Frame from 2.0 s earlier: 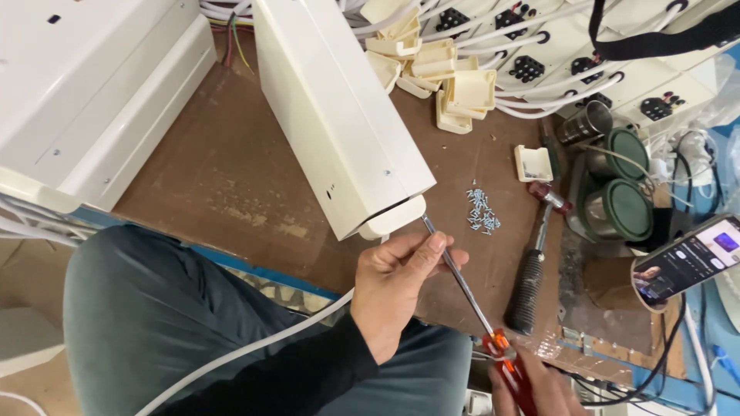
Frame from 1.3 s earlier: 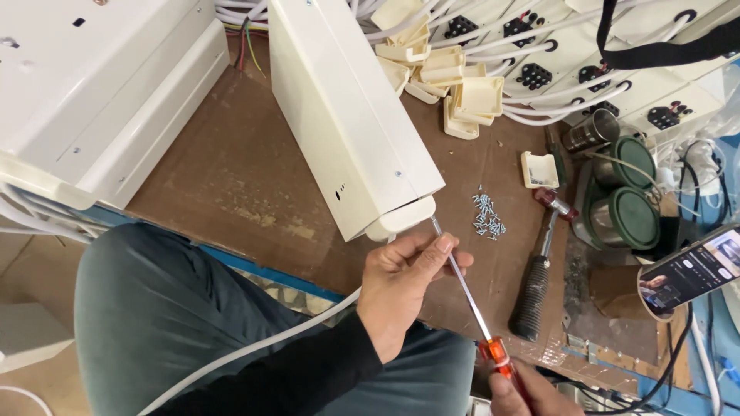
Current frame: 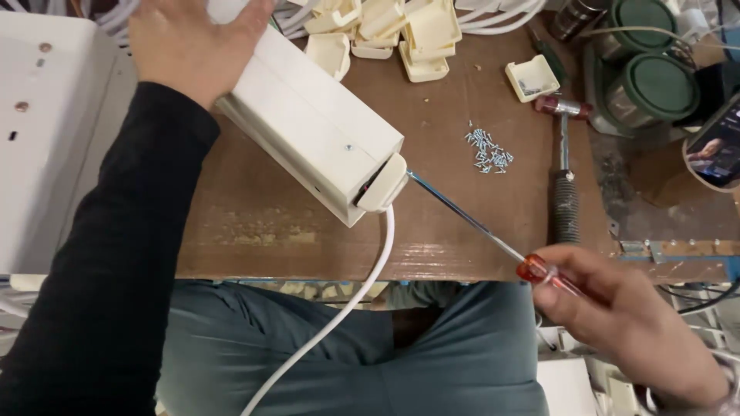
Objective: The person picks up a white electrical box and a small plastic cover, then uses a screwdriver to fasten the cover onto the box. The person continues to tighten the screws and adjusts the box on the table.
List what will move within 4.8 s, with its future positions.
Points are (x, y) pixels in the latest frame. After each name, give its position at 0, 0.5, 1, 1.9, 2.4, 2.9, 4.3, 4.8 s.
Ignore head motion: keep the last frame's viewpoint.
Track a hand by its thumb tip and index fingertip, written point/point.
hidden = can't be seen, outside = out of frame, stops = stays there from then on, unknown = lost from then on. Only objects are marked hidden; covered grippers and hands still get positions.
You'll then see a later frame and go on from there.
red-handled screwdriver: (504, 246) (490, 253) (493, 264) (540, 157) (537, 298) hidden hidden (479, 268)
white electrical box with cable: (295, 110) (288, 111) (283, 112) (256, 113) stops
small cream plastic cover: (384, 184) (384, 184) (384, 184) (384, 184) (384, 184) (384, 184) (368, 185) (357, 191)
small silver screw: hidden hidden hidden (468, 120) (420, 226) (359, 237) hidden hidden
left hand: (263, 13)/outside (245, 12)/outside (224, 21)/outside (431, 385)/(426, 368) (385, 251)/(413, 244) (346, 237)/(363, 234) (338, 215)/(357, 227) (327, 215)/(347, 211)
right hand: (544, 281)/(535, 274) (537, 292)/(526, 289) (525, 311)/(525, 282) (558, 185)/(568, 163) (578, 333)/(581, 302) unknown

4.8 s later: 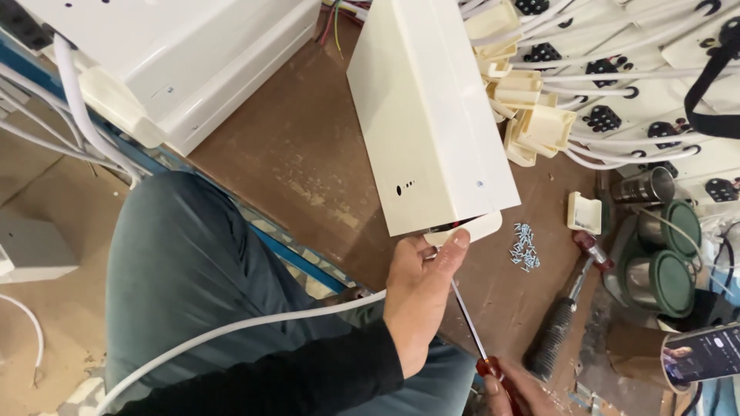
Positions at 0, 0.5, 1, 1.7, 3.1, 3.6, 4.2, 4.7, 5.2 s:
red-handled screwdriver: (479, 344) (477, 338) (466, 350) (479, 330) (471, 315) (461, 317) stops
white electrical box with cable: (428, 116) (428, 116) (428, 116) (428, 116) (442, 122) (437, 119) (431, 116) stops
small cream plastic cover: (468, 228) (466, 228) (480, 208) stops
small silver screw: hidden hidden hidden (443, 237) (433, 228) (423, 221) stops
left hand: (458, 236)/(447, 237) (460, 235)/(445, 236) (445, 280)/(459, 282) (454, 256)/(463, 261) (490, 43)/(464, 36) unknown
right hand: (489, 377)/(493, 362) (487, 379)/(492, 363) (500, 378)/(479, 369) (490, 379)/(502, 362) (492, 351)/(482, 356) (484, 348)/(467, 347) (472, 357)/(485, 341) (467, 358)/(481, 341) (473, 353)/(470, 347)

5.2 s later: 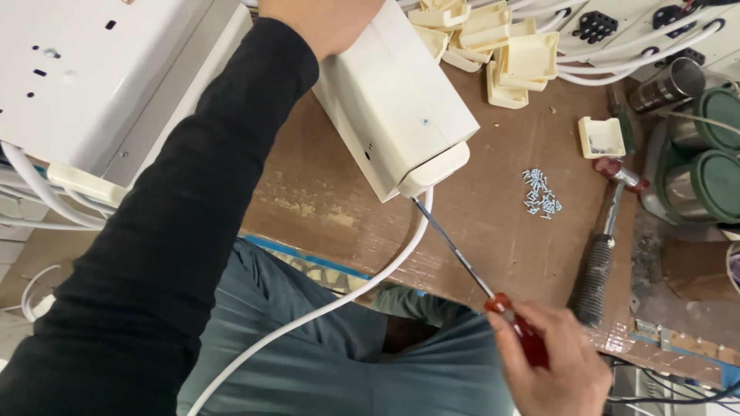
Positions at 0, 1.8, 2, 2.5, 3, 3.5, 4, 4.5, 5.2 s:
red-handled screwdriver: (480, 283) (460, 286) (470, 282) (519, 252) (525, 261) (513, 262) (508, 264) (506, 253) (567, 225)
white electrical box with cable: (382, 90) hidden (369, 81) (400, 70) (406, 78) (401, 79) (402, 81) (402, 72) (397, 75)
small silver screw: (413, 199) (405, 192) (404, 196) (441, 181) (450, 185) (443, 186) (440, 187) (439, 180) hidden
right hand: (495, 317)/(493, 311) (485, 315)/(468, 306) (486, 321)/(490, 302) (533, 290)/(546, 261) (542, 301)/(547, 281) (542, 292)/(542, 280) (541, 283)/(531, 283) (541, 292)/(538, 282) (587, 265)/(607, 246)

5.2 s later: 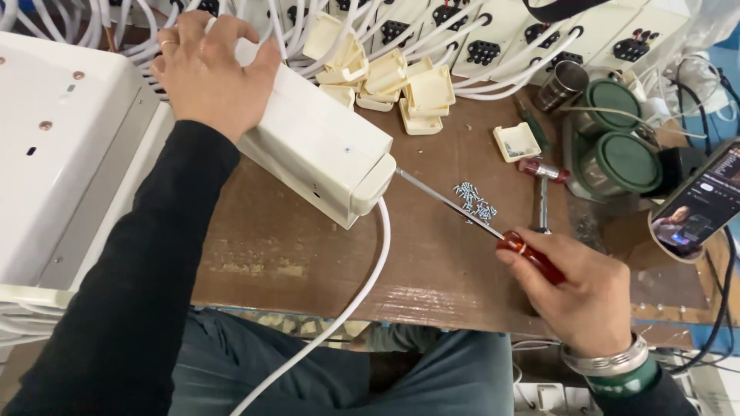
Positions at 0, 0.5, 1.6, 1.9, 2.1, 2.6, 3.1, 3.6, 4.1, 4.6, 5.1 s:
white electrical box with cable: (303, 132) (304, 136) (300, 132) (299, 134) (300, 130) (296, 135) (300, 136) (297, 139) (297, 136) (288, 132) (295, 132)
left hand: (266, 55)/(251, 42) (263, 57)/(246, 45) (264, 63)/(249, 47) (263, 66)/(250, 57) (263, 60)/(250, 50) (254, 64)/(241, 55) stops
right hand: (508, 257)/(520, 235) (512, 253)/(513, 241) (519, 245)/(511, 243) (509, 256)/(516, 234) (525, 238)/(521, 237) (515, 246)/(512, 241) (498, 261)/(513, 239) (501, 258)/(510, 232) (495, 257)/(506, 232) (500, 258)/(499, 236) (509, 253)/(508, 244)

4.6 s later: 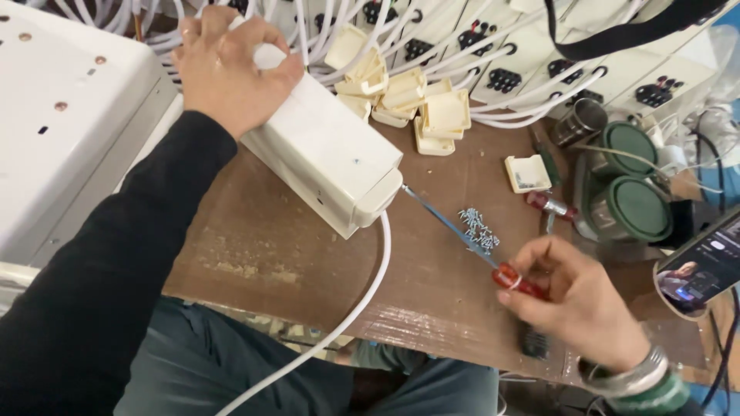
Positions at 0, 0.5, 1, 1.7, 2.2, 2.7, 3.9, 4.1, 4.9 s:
right hand: (508, 293)/(509, 270) (518, 289)/(517, 279) (524, 277)/(516, 276) (503, 295)/(506, 279) (507, 283)/(507, 272) (509, 291)/(507, 274) (507, 282)/(516, 264) (516, 274)/(512, 273) (497, 282)/(503, 263)

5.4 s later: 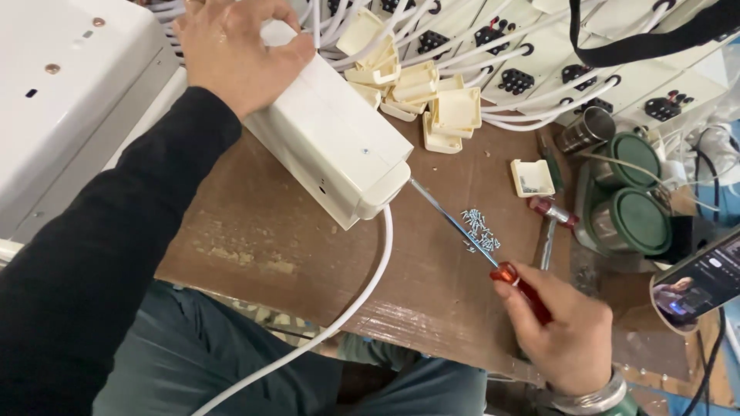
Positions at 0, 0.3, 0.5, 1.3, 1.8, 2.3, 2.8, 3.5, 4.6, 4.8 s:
red-handled screwdriver: (484, 253) (489, 263) (487, 262) (497, 251) (486, 252) (487, 251) (494, 263) (440, 294) (405, 274) (443, 294)
white electrical box with cable: (321, 127) (326, 134) (322, 130) (327, 126) (321, 124) (323, 125) (324, 122) (330, 133) (298, 156) (330, 134)
left hand: (302, 52)/(287, 40) (302, 54)/(288, 43) (304, 54)/(286, 41) (300, 53)/(296, 40) (300, 49)/(290, 33) (303, 49)/(295, 33) (306, 42)/(293, 23) (342, 60)/(335, 46) (462, 95)/(458, 79) (293, 53)/(282, 37)
right hand: (507, 289)/(516, 267) (503, 300)/(501, 284) (511, 293)/(520, 272) (513, 289)/(516, 271) (511, 280)/(505, 267) (511, 278)/(517, 260) (502, 314)/(501, 291) (449, 326)/(459, 301) (427, 311)/(430, 303) (450, 328)/(450, 314)

